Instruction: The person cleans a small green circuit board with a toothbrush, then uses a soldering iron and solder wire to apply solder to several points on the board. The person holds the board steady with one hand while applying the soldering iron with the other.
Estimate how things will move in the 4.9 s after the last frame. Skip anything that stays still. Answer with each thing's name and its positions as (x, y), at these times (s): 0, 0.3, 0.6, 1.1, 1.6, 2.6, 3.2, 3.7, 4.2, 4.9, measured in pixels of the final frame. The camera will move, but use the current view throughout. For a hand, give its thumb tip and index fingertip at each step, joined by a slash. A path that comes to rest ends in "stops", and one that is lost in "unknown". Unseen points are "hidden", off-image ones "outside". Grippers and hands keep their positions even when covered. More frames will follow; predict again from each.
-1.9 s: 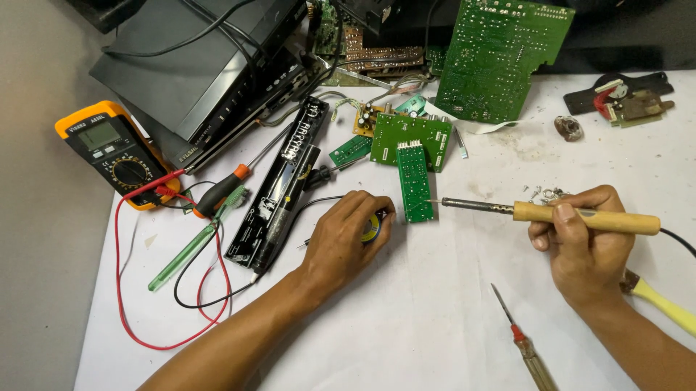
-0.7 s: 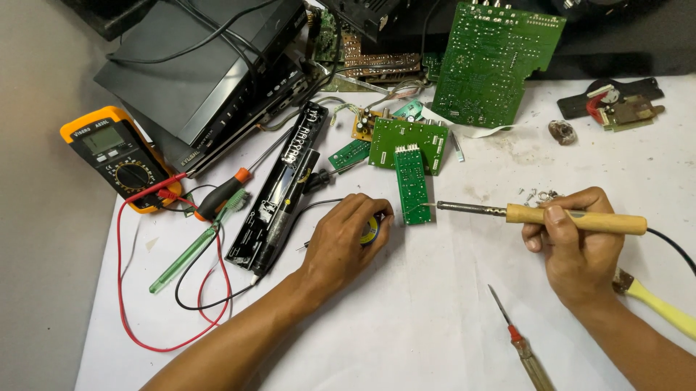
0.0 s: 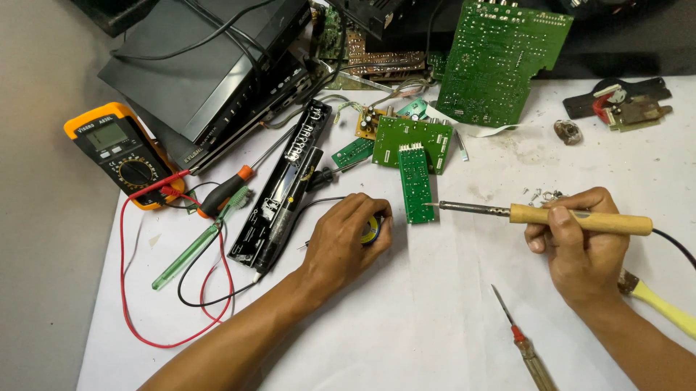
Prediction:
wooden-handled soldering iron: (536, 215) (529, 218) (524, 220) (522, 220) (522, 220) (539, 218) (536, 217) (541, 216) stops
left hand: (388, 217)/(387, 214) (384, 221)/(383, 216) (383, 221)/(383, 215) (383, 220)/(384, 216) (384, 221)/(383, 217) (397, 220)/(395, 217) (397, 219)/(396, 217) (396, 220)/(395, 215) (395, 219)/(393, 214) (402, 218)/(401, 213)
right hand: (558, 208)/(560, 211) (547, 211)/(550, 213) (541, 212)/(543, 213) (540, 214)/(542, 213) (542, 211)/(542, 213) (561, 207)/(564, 215) (557, 207)/(563, 213) (563, 205)/(567, 214) stops

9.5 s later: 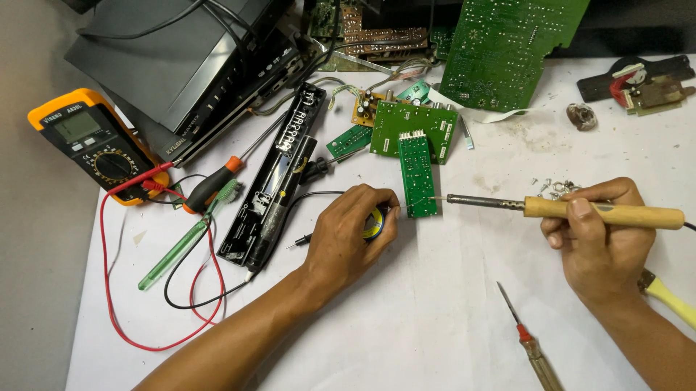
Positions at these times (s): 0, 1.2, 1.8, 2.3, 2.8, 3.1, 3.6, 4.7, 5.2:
wooden-handled soldering iron: (552, 209) (553, 204) (556, 202) (557, 201) (555, 199) (553, 200) (558, 197) (560, 193) (556, 191)
yellow solder wire spool: (372, 223) (373, 224) (373, 224) (371, 234) (382, 253) (388, 259) (385, 244) (366, 234) (358, 223)
left hand: (395, 209)/(393, 207) (396, 209)/(394, 206) (395, 211)/(394, 206) (393, 223)/(391, 219) (400, 249)/(402, 242) (413, 249)/(410, 242) (401, 233)/(406, 228) (391, 218)/(391, 210) (387, 204)/(385, 201)
right hand: (578, 197)/(580, 201) (578, 192)/(578, 198) (581, 191)/(584, 199) (583, 191)/(584, 197) (580, 191)/(582, 194) (580, 190)/(578, 194) (587, 192)/(583, 192) (595, 196)/(581, 189) (585, 199)/(578, 189)

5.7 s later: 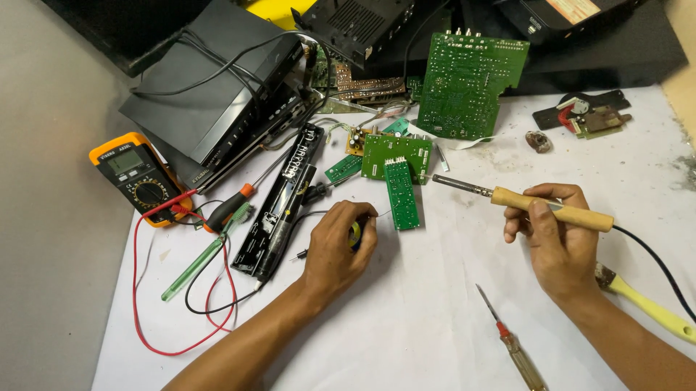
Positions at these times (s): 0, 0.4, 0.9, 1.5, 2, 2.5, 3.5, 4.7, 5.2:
wooden-handled soldering iron: (513, 200) (521, 199) (519, 191) (553, 208) (490, 200) (477, 235) (549, 216) (559, 202) (527, 206)
yellow solder wire spool: (353, 232) (354, 223) (372, 235) (375, 246) (387, 251) (358, 260) (359, 253) (375, 229) (358, 216)
small narrow green circuit board: (401, 194) (401, 194) (410, 198) (424, 212) (431, 211) (395, 232) (406, 240) (407, 209) (407, 208)
medium light-green circuit board: (396, 155) (396, 155) (396, 155) (396, 155) (396, 155) (391, 172) stops
left hand: (371, 221)/(373, 215) (371, 207)/(375, 201) (388, 220)/(391, 221) (395, 236)/(403, 220) (413, 236)/(411, 245) (379, 247)/(383, 253) (377, 239)/(383, 243) (396, 218)/(399, 217) (376, 201)/(374, 199)
right hand: (538, 204)/(532, 197) (544, 198)/(540, 198) (545, 198)/(534, 189) (582, 211)/(575, 203) (495, 238)/(472, 218) (496, 284)/(456, 253) (606, 209)/(559, 205) (610, 200)/(569, 191) (548, 211)/(540, 207)

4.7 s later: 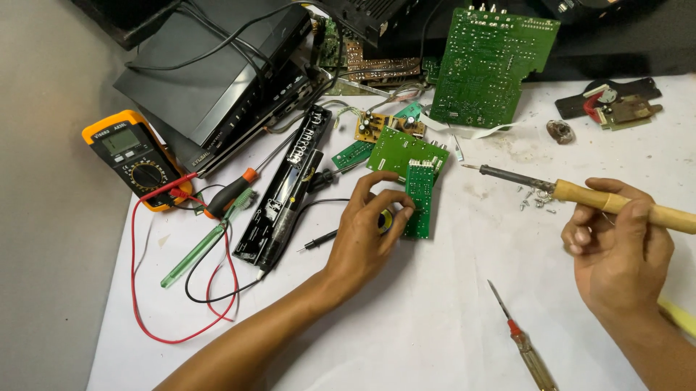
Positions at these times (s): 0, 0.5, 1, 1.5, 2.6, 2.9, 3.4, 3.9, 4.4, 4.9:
wooden-handled soldering iron: (583, 197) (546, 200) (543, 205) (550, 203) (537, 223) (534, 226) (535, 227) (528, 224) stops
yellow solder wire spool: (384, 220) (366, 206) (369, 208) stops
left hand: (407, 210)/(410, 208) (387, 191)/(385, 188) (388, 194)/(391, 188) (381, 202)/(384, 194) (386, 199)/(381, 194) (386, 202)/(382, 196) (388, 205)/(382, 198) stops
right hand: (642, 197)/(594, 185) (570, 206)/(561, 202) (573, 205)/(555, 201) (580, 205)/(568, 198) (563, 230)/(569, 224) (557, 234)/(565, 226) (559, 235)/(567, 226) (552, 233)/(556, 223) stops

